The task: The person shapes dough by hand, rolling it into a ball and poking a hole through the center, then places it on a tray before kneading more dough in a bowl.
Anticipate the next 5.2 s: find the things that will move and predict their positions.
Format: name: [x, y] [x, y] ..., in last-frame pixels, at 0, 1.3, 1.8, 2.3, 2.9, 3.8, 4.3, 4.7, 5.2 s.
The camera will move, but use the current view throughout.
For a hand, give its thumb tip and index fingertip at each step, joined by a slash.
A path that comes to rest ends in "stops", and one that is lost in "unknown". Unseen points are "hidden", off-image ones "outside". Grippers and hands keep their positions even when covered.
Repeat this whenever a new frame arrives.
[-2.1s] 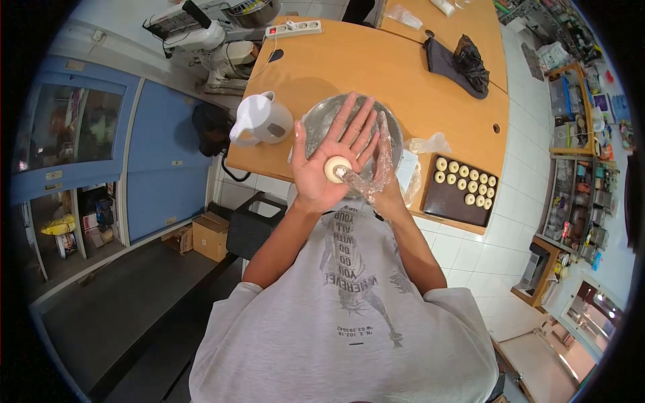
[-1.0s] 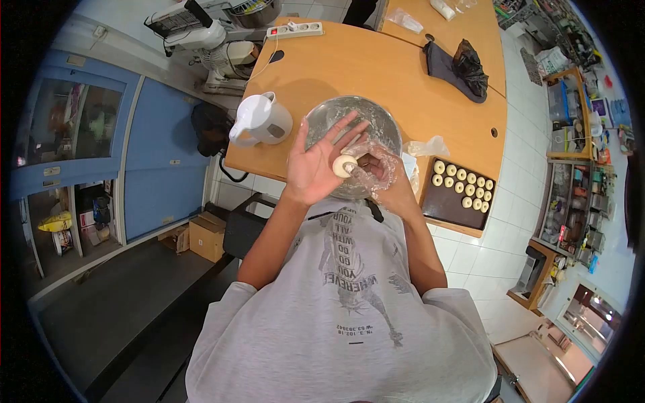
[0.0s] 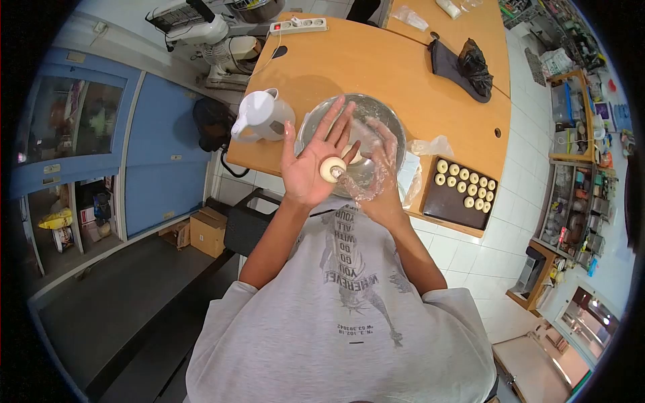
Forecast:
small pale dough ring: [333, 169] [357, 149] [356, 148] [356, 150] [359, 153] [366, 156] [361, 152] stops
left hand: [283, 117]/[342, 100] [350, 156]/[350, 132] [350, 153]/[349, 133] [354, 155]/[354, 130] [354, 157]/[354, 134] [361, 162]/[362, 136] [356, 159]/[357, 132] [351, 156]/[353, 132] [356, 164]/[358, 138]
right hand: [337, 173]/[358, 127] [358, 153]/[363, 131] [359, 154]/[363, 134] [361, 153]/[364, 134] [364, 156]/[367, 135] [372, 159]/[375, 139] [367, 156]/[371, 134] [363, 157]/[367, 135] [361, 159]/[364, 138]

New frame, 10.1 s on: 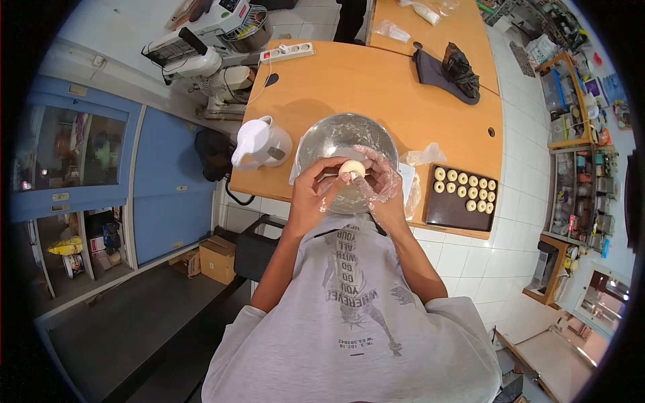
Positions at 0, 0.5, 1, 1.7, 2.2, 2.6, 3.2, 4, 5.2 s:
left hand: [347, 176]/[345, 157] [346, 177]/[343, 157] [350, 177]/[348, 154] [348, 173]/[346, 153] [352, 174]/[345, 149] stops

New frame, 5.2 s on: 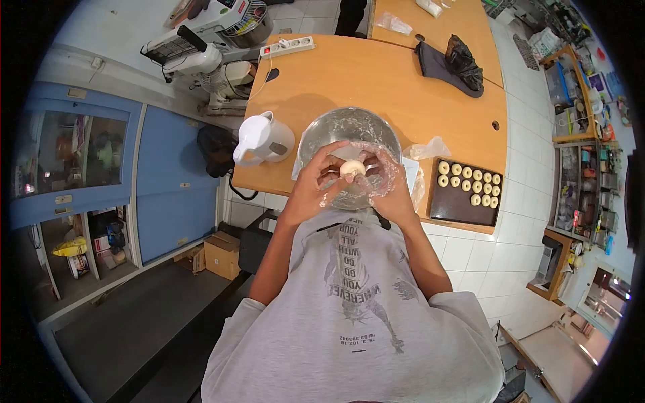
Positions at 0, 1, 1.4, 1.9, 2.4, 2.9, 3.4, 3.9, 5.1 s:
left hand: [351, 178]/[346, 140] [349, 167]/[344, 143] [341, 164]/[339, 142] [354, 176]/[350, 152] [350, 172]/[350, 151] [355, 179]/[351, 150] [354, 175]/[349, 150] [352, 172]/[349, 149] [351, 169]/[347, 143]
right hand: [355, 176]/[358, 148] [358, 170]/[361, 152] [362, 173]/[364, 146] [358, 170]/[360, 149] [364, 165]/[363, 156] [359, 174]/[359, 156] [360, 175]/[362, 160] [361, 171]/[363, 157] [368, 163]/[362, 155]

